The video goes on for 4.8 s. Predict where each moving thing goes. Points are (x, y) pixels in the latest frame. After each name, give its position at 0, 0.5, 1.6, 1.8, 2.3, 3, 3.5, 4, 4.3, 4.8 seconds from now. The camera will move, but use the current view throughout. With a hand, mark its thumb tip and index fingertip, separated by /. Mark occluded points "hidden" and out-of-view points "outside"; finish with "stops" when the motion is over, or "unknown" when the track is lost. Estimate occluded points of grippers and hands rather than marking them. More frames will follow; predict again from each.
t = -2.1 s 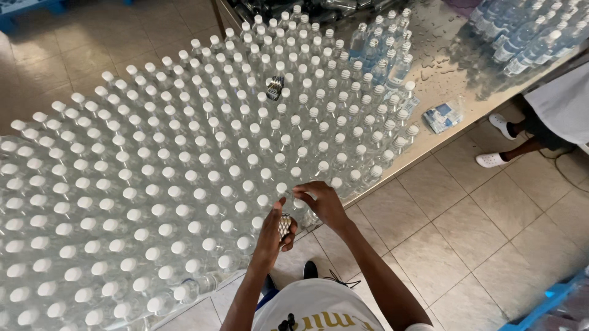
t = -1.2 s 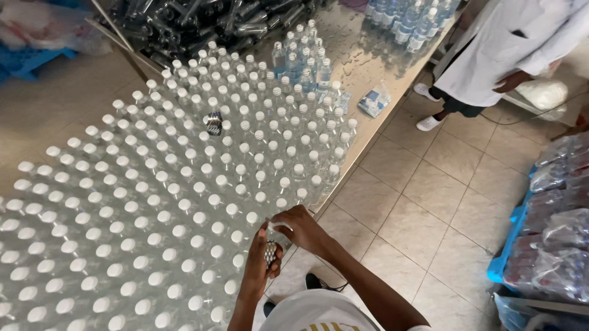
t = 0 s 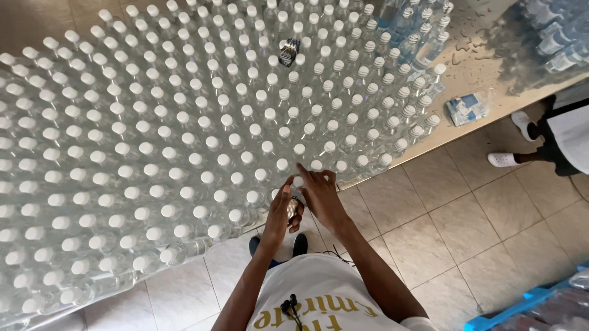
stack of patterned bottle cap seals: (292, 208) (290, 224) (272, 240) (260, 228) (259, 220) (266, 222) (268, 226) (282, 224) (314, 237) (292, 218)
left hand: (286, 185)/(292, 179) (278, 203)/(290, 195) (264, 216)/(287, 216) (248, 205)/(271, 205) (245, 194)/(268, 193) (260, 200)/(270, 191) (264, 206)/(271, 188) (276, 208)/(291, 188) (316, 212)/(334, 208) (287, 196)/(305, 190)
right hand: (301, 190)/(296, 167) (300, 190)/(292, 173) (272, 233)/(271, 221) (280, 204)/(276, 193) (274, 193)/(270, 186) (280, 200)/(272, 185) (292, 195)/(276, 194) (281, 233)/(284, 224) (318, 230)/(322, 230) (322, 201)/(325, 183)

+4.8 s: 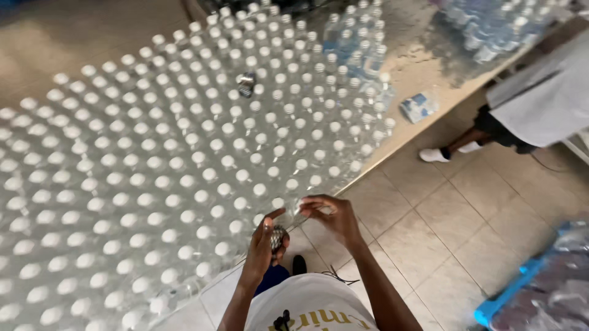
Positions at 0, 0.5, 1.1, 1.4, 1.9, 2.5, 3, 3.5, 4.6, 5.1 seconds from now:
stack of patterned bottle cap seals: (276, 239) (238, 217) (247, 217) (250, 214) (251, 202) (260, 209) (234, 202) (241, 198) (245, 195) (227, 166)
left hand: (267, 219)/(284, 209) (220, 194)/(241, 191) (234, 193)/(251, 190) (235, 190)/(251, 190) (234, 186)/(241, 173) (244, 187)/(263, 190) (210, 182)/(230, 180) (223, 178)/(235, 178) (227, 175)/(241, 169) (204, 147)/(222, 150)
right hand: (301, 216)/(301, 199) (252, 184)/(245, 178) (264, 195)/(251, 180) (270, 193)/(255, 186) (253, 208)/(246, 195) (259, 192)/(256, 182) (232, 172)/(228, 170) (246, 179)/(236, 171) (239, 185)/(228, 170) (226, 137)/(219, 135)

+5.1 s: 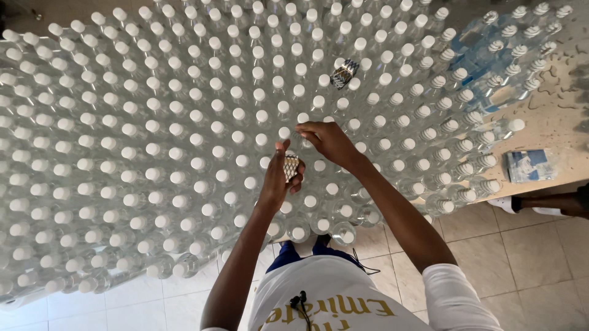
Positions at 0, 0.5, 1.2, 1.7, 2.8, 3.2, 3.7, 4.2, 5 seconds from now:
stack of patterned bottle cap seals: (291, 168) (299, 167) (284, 178) (272, 226) (269, 195) (280, 184) (280, 182) (213, 193) (263, 181)
left hand: (275, 144)/(291, 145) (289, 140)/(302, 145) (265, 155)/(283, 153) (251, 201)/(276, 192) (250, 176)/(270, 169) (266, 162)/(284, 158) (266, 161)/(283, 159) (186, 175)/(217, 157) (246, 162)/(268, 153)
right hand: (302, 135)/(295, 129) (314, 145)/(307, 136) (300, 161)/(292, 148) (272, 222)/(265, 210) (282, 156)/(276, 151) (289, 157)/(288, 152) (288, 154)/(286, 151) (281, 178)/(280, 167) (283, 153)/(276, 142)

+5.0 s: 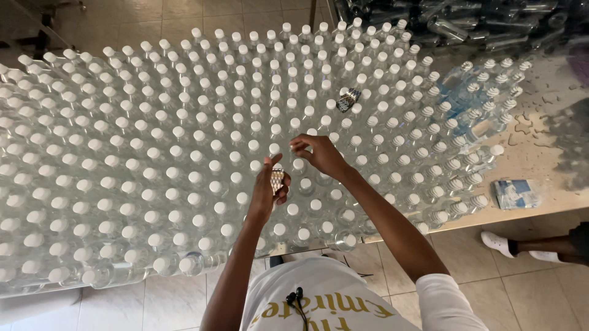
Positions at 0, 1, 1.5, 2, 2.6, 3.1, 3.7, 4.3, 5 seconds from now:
stack of patterned bottle cap seals: (276, 180) (274, 167) (276, 169) (279, 174) (285, 177) (285, 183) (312, 183) (331, 202) (292, 199)
left hand: (265, 159)/(282, 158) (285, 160)/(289, 161) (287, 160)/(288, 155) (292, 166)/(289, 161) (298, 172)/(295, 162) (294, 169)/(287, 161) (309, 157)/(323, 172) (337, 173)/(350, 190) (294, 171)/(308, 193)
right hand: (295, 157)/(290, 147) (294, 159)/(290, 145) (296, 156)/(294, 139) (298, 159)/(289, 149) (299, 170)/(292, 163) (299, 171)/(291, 162) (311, 183)/(310, 173) (331, 193)/(331, 188) (294, 193)/(294, 180)

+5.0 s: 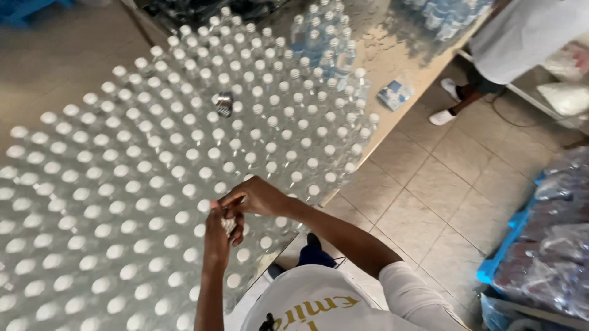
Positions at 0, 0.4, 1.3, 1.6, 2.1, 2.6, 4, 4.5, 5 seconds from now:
stack of patterned bottle cap seals: (228, 224) (216, 232) (199, 192) (199, 192) (196, 192) (188, 182) (210, 166) (196, 174) (230, 222)
left hand: (212, 200)/(239, 208) (195, 212)/(225, 209) (177, 175)/(196, 173) (178, 174)/(195, 174) (176, 174)/(192, 176) (161, 167)/(187, 157) (194, 146)/(217, 155) (175, 155)/(199, 160) (199, 215)/(212, 199)
right hand: (226, 218)/(218, 207) (216, 220)/(208, 214) (199, 168)/(197, 168) (204, 176)/(184, 167) (208, 179)/(195, 174) (190, 182)/(177, 168) (219, 155)/(202, 144) (220, 155)/(205, 153) (240, 213)/(228, 200)

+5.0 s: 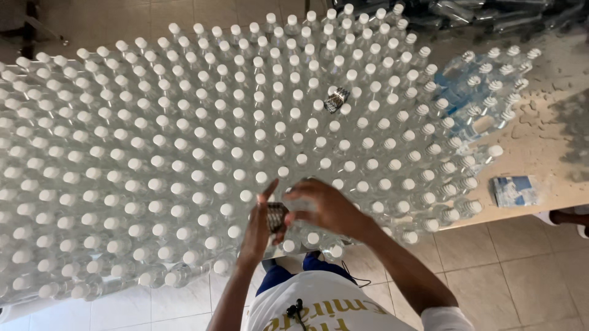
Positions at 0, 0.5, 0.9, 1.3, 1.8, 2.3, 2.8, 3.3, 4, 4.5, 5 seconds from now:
stack of patterned bottle cap seals: (275, 216) (243, 294) (220, 302) (227, 279) (244, 277) (249, 278) (250, 285) (246, 253) (260, 249) (249, 250) (269, 263)
left hand: (256, 196)/(274, 183) (241, 266)/(270, 261) (212, 278)/(243, 277) (213, 257)/(244, 249) (236, 254)/(252, 244) (239, 255)/(257, 246) (242, 251)/(265, 243) (235, 232)/(256, 226) (257, 224)/(272, 225) (242, 226)/(261, 225) (258, 234)/(275, 222)
right hand: (288, 218)/(286, 199) (249, 281)/(244, 270) (287, 262)/(290, 250) (255, 246)/(251, 235) (266, 252)/(261, 240) (271, 245)/(261, 232) (245, 282)/(247, 269) (267, 227)/(261, 216) (278, 233)/(272, 218) (280, 227)/(274, 216) (271, 260)/(271, 248)

